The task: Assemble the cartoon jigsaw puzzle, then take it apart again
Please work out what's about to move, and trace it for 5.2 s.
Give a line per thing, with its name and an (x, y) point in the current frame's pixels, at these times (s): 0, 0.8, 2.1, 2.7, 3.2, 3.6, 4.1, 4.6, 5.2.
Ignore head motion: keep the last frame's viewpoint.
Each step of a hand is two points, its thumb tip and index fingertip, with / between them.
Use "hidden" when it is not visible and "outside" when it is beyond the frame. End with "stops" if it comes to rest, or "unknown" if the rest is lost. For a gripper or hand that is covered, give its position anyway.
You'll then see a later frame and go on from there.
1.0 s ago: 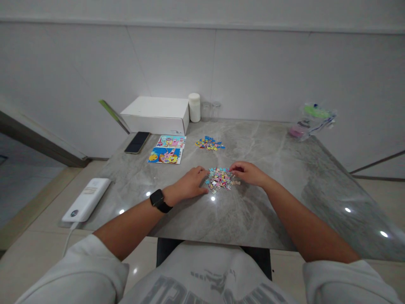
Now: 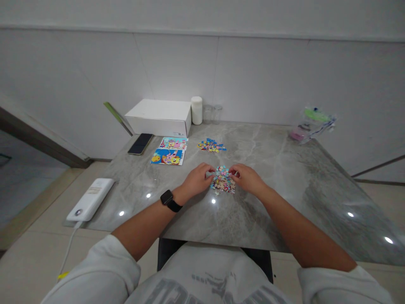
pile of pastel jigsaw pieces: (223, 180) (225, 181) (246, 159) (244, 156) (244, 156) (244, 155) stops
left hand: (213, 177)/(215, 173) (223, 186)/(221, 174) (240, 166)/(240, 158) (213, 176)/(214, 172) (217, 189)/(217, 187) (234, 166)/(236, 165) (236, 161)/(237, 158) (234, 162)/(235, 160) (235, 158)/(237, 155)
right hand: (230, 177)/(228, 175) (228, 172)/(221, 170) (250, 165)/(247, 160) (245, 174)/(242, 173) (221, 190)/(220, 187) (244, 167)/(242, 166) (249, 164)/(247, 165) (242, 169)/(240, 166) (242, 163)/(239, 160)

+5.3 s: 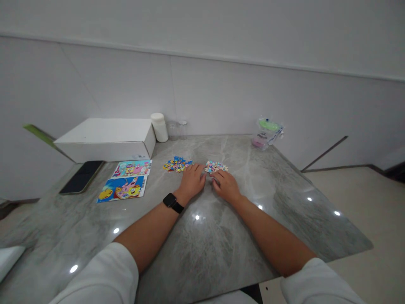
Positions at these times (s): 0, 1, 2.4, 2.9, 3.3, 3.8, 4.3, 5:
deep blue cartoon picture card: (123, 188) (123, 188) (123, 188) (123, 188) (123, 188) (131, 188) (128, 190) (128, 182)
pastel turquoise and pink cartoon picture card: (132, 169) (132, 169) (132, 169) (132, 169) (132, 169) (132, 168) (128, 165) (117, 210)
left hand: (205, 174)/(207, 168) (178, 196)/(180, 192) (178, 199)/(180, 198) (177, 199)/(179, 200) (129, 179)/(135, 176) (120, 195)/(122, 185) (115, 203)/(119, 193) (118, 193)/(116, 186)
right hand: (214, 180)/(210, 177) (190, 195)/(185, 196) (190, 200)/(185, 202) (192, 195)/(187, 184) (173, 166)/(170, 151) (139, 174)/(139, 168) (136, 166)/(140, 166) (126, 224)/(126, 221)

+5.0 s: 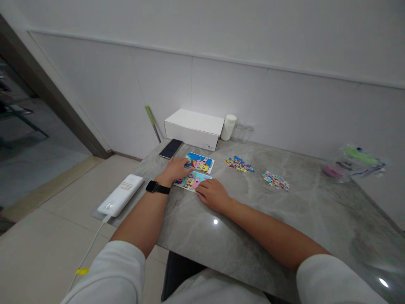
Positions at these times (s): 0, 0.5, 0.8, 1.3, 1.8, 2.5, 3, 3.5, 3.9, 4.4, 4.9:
pile of pastel jigsaw pieces: (276, 181) (276, 181) (276, 181) (276, 181) (276, 181) (276, 181) (276, 181) (272, 179) (269, 178) (268, 177) (268, 181)
deep blue cartoon picture card: (199, 163) (199, 157) (200, 155) (205, 155) stops
pastel turquoise and pink cartoon picture card: (193, 181) (195, 170) (198, 169) (203, 168) stops
left hand: (192, 169)/(190, 163) (192, 165)/(192, 159) (193, 163)/(192, 157) (195, 163)/(195, 157) (196, 163)/(195, 156) (195, 161)/(195, 156) (219, 157)/(220, 154) (246, 192)/(251, 190) (246, 191)/(250, 191) (247, 192)/(251, 192) (247, 194)/(251, 194)
right hand: (198, 194)/(196, 192) (200, 184)/(198, 179) (201, 183)/(199, 177) (206, 180)/(205, 178) (208, 180)/(206, 177) (208, 180)/(205, 176) (263, 157)/(258, 155) (283, 180)/(279, 178) (278, 180)/(276, 179) (266, 179)/(268, 170) (271, 188)/(266, 181)

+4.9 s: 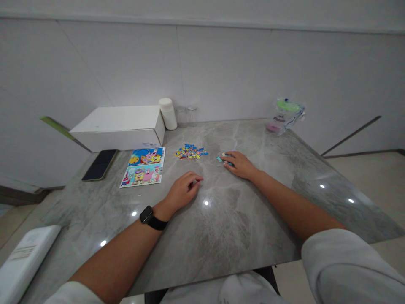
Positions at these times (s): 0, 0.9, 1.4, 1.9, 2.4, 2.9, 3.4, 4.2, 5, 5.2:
pile of pastel jigsaw pieces: (222, 158) (236, 172) (233, 176) (236, 177) (236, 177) (236, 175) (240, 177) stops
left hand: (198, 184)/(203, 182) (238, 176)/(238, 167) (244, 184)/(237, 164) (247, 180)/(244, 162) (245, 188)/(242, 167) (227, 166)/(229, 159) (239, 165)/(239, 164) (239, 162)/(236, 162) (245, 171)/(243, 169) (243, 168)/(242, 168)
right hand: (225, 165)/(220, 159) (251, 169)/(246, 166) (252, 174)/(246, 170) (254, 175)/(252, 174) (255, 171)/(252, 168) (256, 169)/(255, 169) (257, 171)/(254, 168) (256, 173)/(254, 168) (258, 173)/(255, 173) (259, 175)/(256, 174)

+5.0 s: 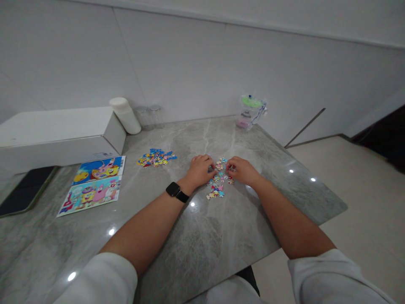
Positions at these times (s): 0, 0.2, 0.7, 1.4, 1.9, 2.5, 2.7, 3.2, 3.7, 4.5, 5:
left hand: (216, 172)/(213, 169) (213, 169)/(213, 168) (216, 171)/(217, 168) (219, 169)/(217, 166) (219, 170)/(217, 167) (214, 155)/(213, 156) (214, 155)/(214, 153) (215, 160)/(216, 159) (221, 158)/(220, 156) (217, 156)/(216, 156) (218, 169)/(220, 169)
right hand: (229, 172)/(226, 172) (230, 173)/(227, 173) (234, 172)/(233, 172) (240, 173)/(237, 173) (232, 161)/(231, 161) (232, 162)/(231, 162) (236, 159)/(235, 161) (225, 162)/(221, 160) (226, 161)/(224, 159) (233, 157)/(232, 158) (231, 157)/(229, 157)

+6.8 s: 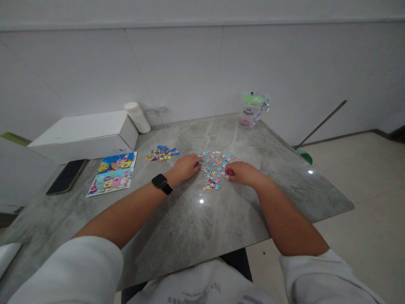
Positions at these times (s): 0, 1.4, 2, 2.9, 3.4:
left hand: (200, 167)/(202, 165) (196, 174)/(196, 173) (201, 185)/(201, 186) (214, 187)/(214, 185) (205, 181)/(207, 178)
right hand: (229, 179)/(227, 176) (232, 173)/(229, 170) (233, 172)/(233, 174) (232, 174)/(230, 175) (219, 179)/(216, 177)

